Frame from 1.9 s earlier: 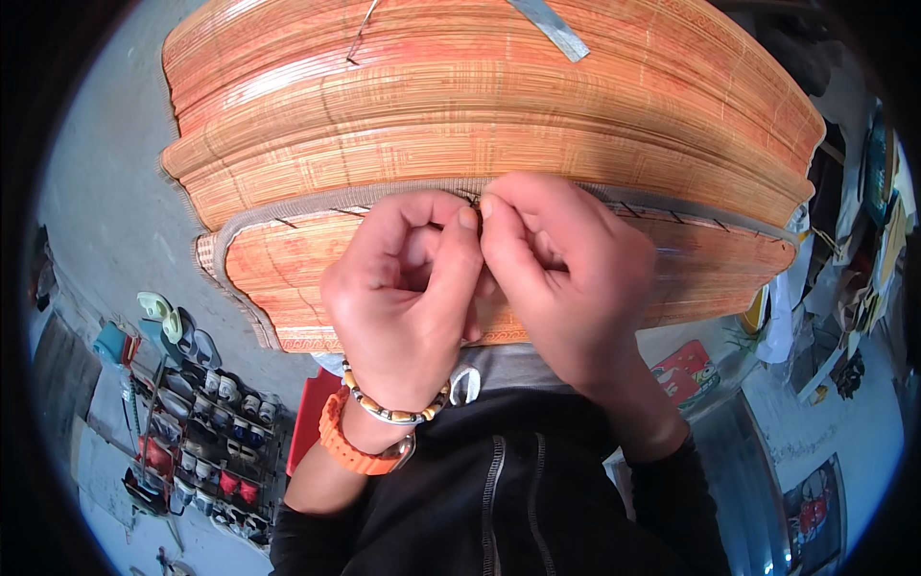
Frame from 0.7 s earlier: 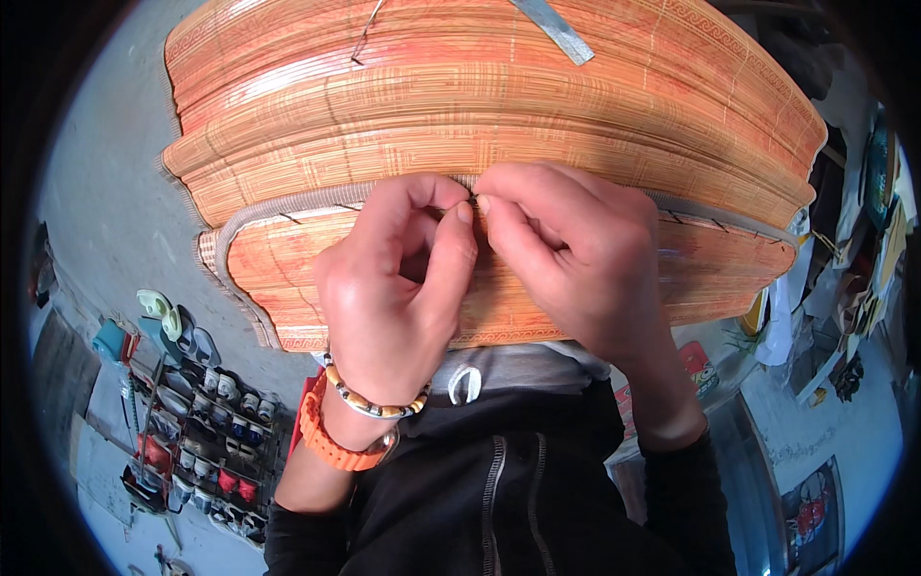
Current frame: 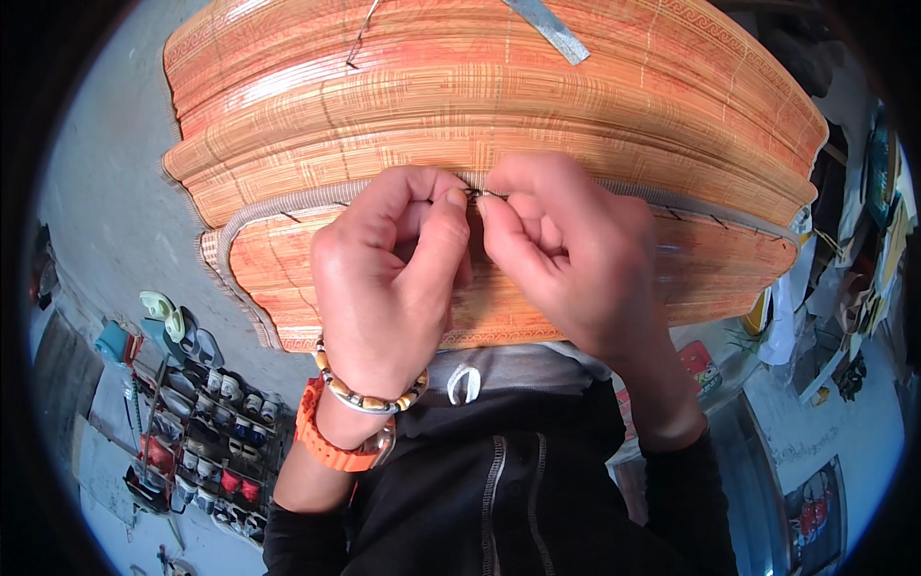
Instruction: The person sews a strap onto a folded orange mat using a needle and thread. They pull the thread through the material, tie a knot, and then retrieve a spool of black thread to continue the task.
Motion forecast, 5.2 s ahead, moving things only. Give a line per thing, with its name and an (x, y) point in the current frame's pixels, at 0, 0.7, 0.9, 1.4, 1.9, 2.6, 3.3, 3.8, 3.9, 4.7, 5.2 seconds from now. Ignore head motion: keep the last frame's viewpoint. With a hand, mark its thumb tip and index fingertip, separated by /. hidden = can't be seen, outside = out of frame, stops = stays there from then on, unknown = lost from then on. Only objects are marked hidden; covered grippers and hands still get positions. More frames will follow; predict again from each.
black sewing thread: (475, 192) (465, 184) (466, 187) (473, 189) (470, 197) (480, 200) (483, 210) (476, 215) (475, 214) (493, 211) (483, 217)
left hand: (457, 199)/(462, 209) (452, 192)/(464, 209) (455, 189)/(463, 207) (454, 200)/(449, 212) (445, 197)/(423, 197) (466, 202)/(466, 200) (417, 236)/(442, 209) (400, 250)/(449, 210) (397, 247)/(447, 212) (415, 213)/(460, 195) (402, 248)/(426, 231)
right hand: (503, 209)/(499, 194) (494, 219)/(493, 204) (479, 222)/(495, 211) (515, 200)/(495, 184) (507, 205)/(499, 190) (511, 211)/(504, 198) (513, 213)/(508, 205) (518, 220)/(509, 211) (516, 223)/(510, 214) (515, 219)/(524, 220) (513, 218)/(507, 209)

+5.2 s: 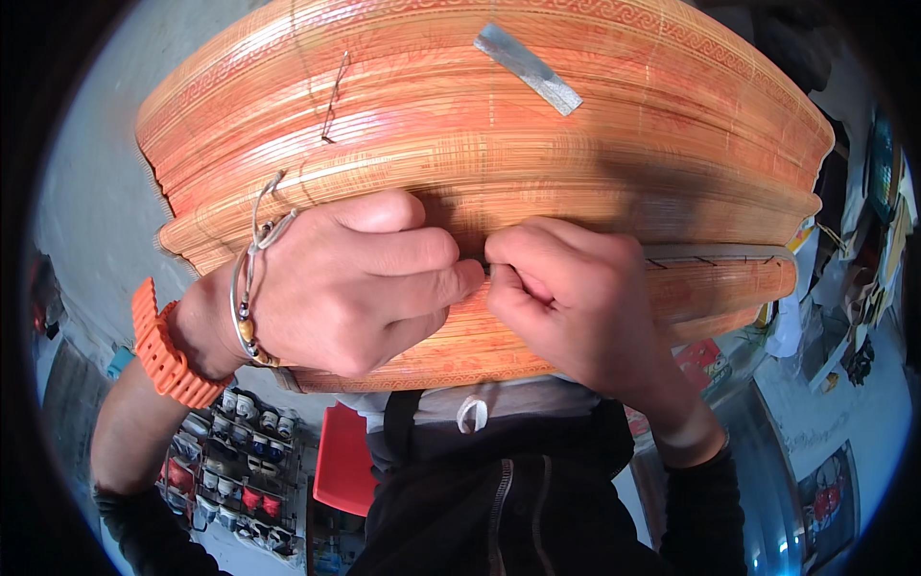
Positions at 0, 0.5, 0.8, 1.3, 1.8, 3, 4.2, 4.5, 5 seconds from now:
black sewing thread: (486, 272) (490, 270) (490, 270) (492, 271) (488, 267) (502, 267) (489, 305) (483, 314) (476, 286)
left hand: (409, 308)/(431, 291) (417, 319)/(425, 299) (418, 315)/(424, 301) (418, 315)/(424, 299) (411, 320)/(400, 307) (418, 313)/(411, 307) (436, 303)/(452, 327) (466, 304)/(472, 321) (458, 306)/(462, 313)
right hand: (515, 270)/(509, 265) (514, 272)/(518, 271) (507, 275)/(530, 279) (516, 272)/(528, 275) (523, 265)/(514, 262) (525, 271)/(550, 275) (523, 318)/(510, 313) (510, 329)/(494, 333) (519, 284)/(511, 286)

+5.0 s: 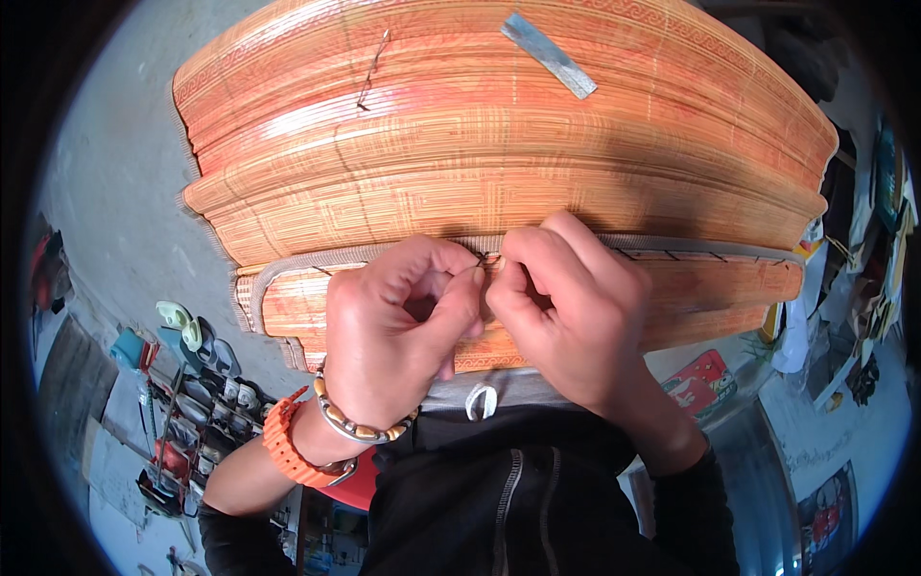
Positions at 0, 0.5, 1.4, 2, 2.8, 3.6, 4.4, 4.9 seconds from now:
black sewing thread: (488, 261) (480, 259) (477, 263) (477, 256) (476, 244) stops
left hand: (469, 278)/(473, 286) (471, 281)/(469, 285) (472, 280)/(465, 282) (468, 277)/(458, 271) (461, 255)/(461, 261) (465, 251)/(467, 263) stops
right hand: (530, 263)/(522, 261) (511, 259)/(504, 251) (503, 270)/(493, 247) (510, 258)/(497, 247) (511, 253)/(502, 238) (506, 258)/(504, 245) (507, 253)/(504, 237) (507, 249)/(509, 248)

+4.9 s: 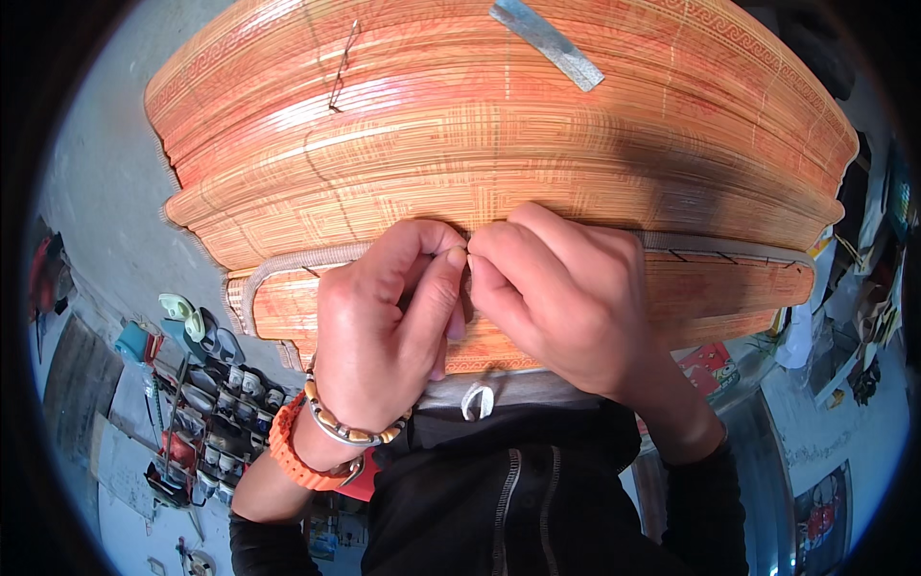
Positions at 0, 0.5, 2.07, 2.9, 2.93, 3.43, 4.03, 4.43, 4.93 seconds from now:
black sewing thread: (468, 251) (475, 254) (481, 255) (484, 258) (484, 258) (488, 259) (495, 259) stops
left hand: (455, 259)/(460, 270) (453, 261)/(446, 268) (443, 285)/(455, 256) (406, 312)/(464, 246) (405, 312)/(463, 247) (415, 308)/(461, 248) (418, 320)/(467, 255) (420, 320)/(469, 251) (422, 301)/(453, 249)
right hand: (501, 256)/(502, 258) (504, 263)/(503, 251) (493, 289)/(516, 270) (524, 261)/(518, 260) (525, 261)/(519, 260) (527, 262)/(525, 260) (531, 257)/(526, 258) (540, 262)/(535, 261) (536, 277)/(550, 269)

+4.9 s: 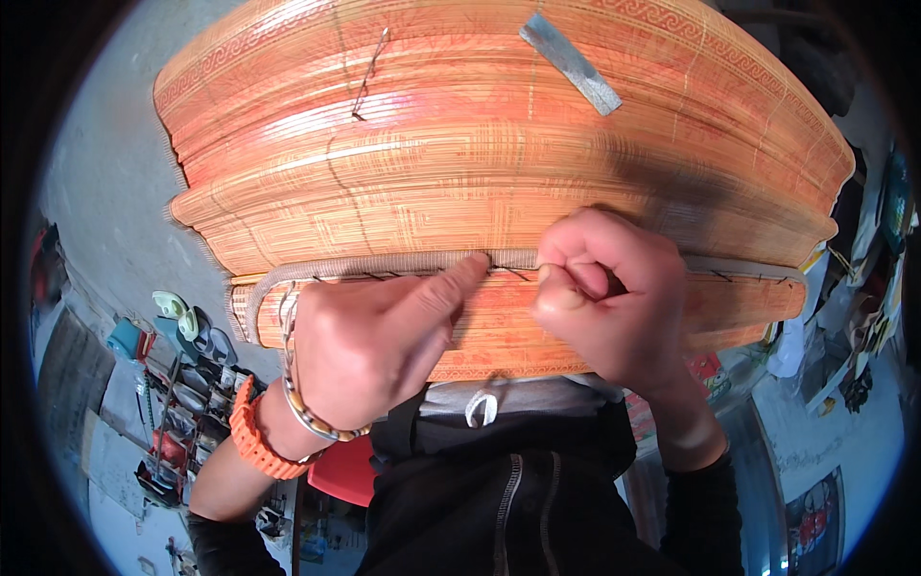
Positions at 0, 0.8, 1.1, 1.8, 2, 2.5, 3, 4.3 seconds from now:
black sewing thread: (515, 269) (505, 289) (501, 273) (487, 284) (488, 282) (486, 279) (498, 275) (506, 275)
left hand: (435, 309)/(469, 259) (482, 298)/(484, 311) (479, 292)/(476, 300) (472, 294)/(466, 298) (469, 293)/(467, 296) (461, 296)/(462, 293) (470, 293)/(464, 297) (483, 284)/(477, 299)
right hand: (548, 287)/(563, 281) (514, 323)/(507, 326) (535, 296)/(531, 297) (524, 279)/(524, 281) (519, 278)/(512, 273) (511, 282)/(503, 265) (531, 279)/(526, 273) (518, 312)/(514, 305)

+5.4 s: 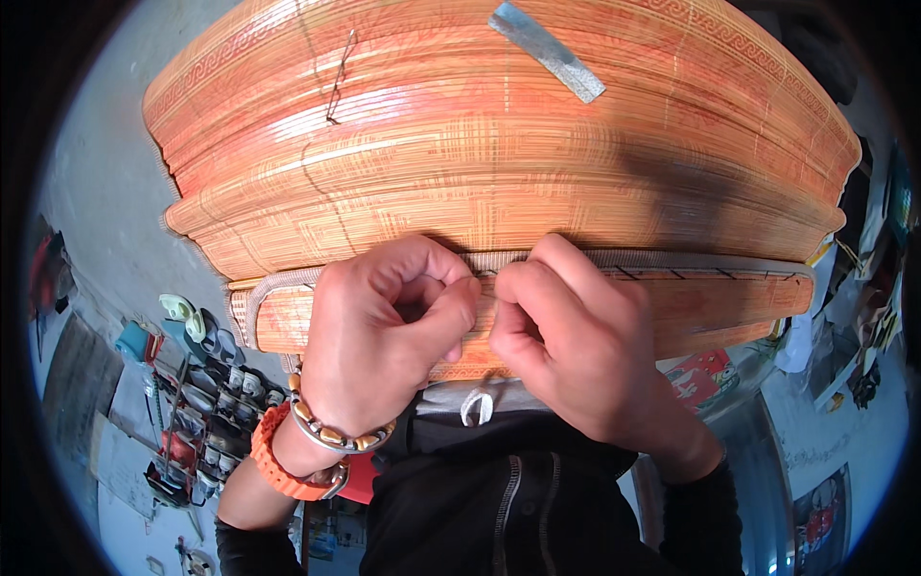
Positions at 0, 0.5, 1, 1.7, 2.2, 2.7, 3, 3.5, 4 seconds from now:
black sewing thread: (485, 275) (492, 274) (484, 281) (475, 281) (466, 284) (472, 280) (471, 277) (473, 269) (473, 269)
left hand: (463, 293)/(461, 304) (464, 276)/(466, 296) (464, 285)/(461, 308) (461, 300)/(457, 306) (455, 307)/(445, 299) (458, 297)/(451, 291) (459, 302)/(449, 289) (458, 285)/(456, 280) (460, 286)/(455, 285)
right hand: (525, 305)/(516, 299) (551, 312)/(549, 303) (510, 296)/(508, 285) (503, 289)/(495, 276) (500, 295)/(489, 281) (494, 292)/(502, 284) (508, 280)/(498, 273) (509, 277)/(497, 261) (509, 274)/(494, 263)

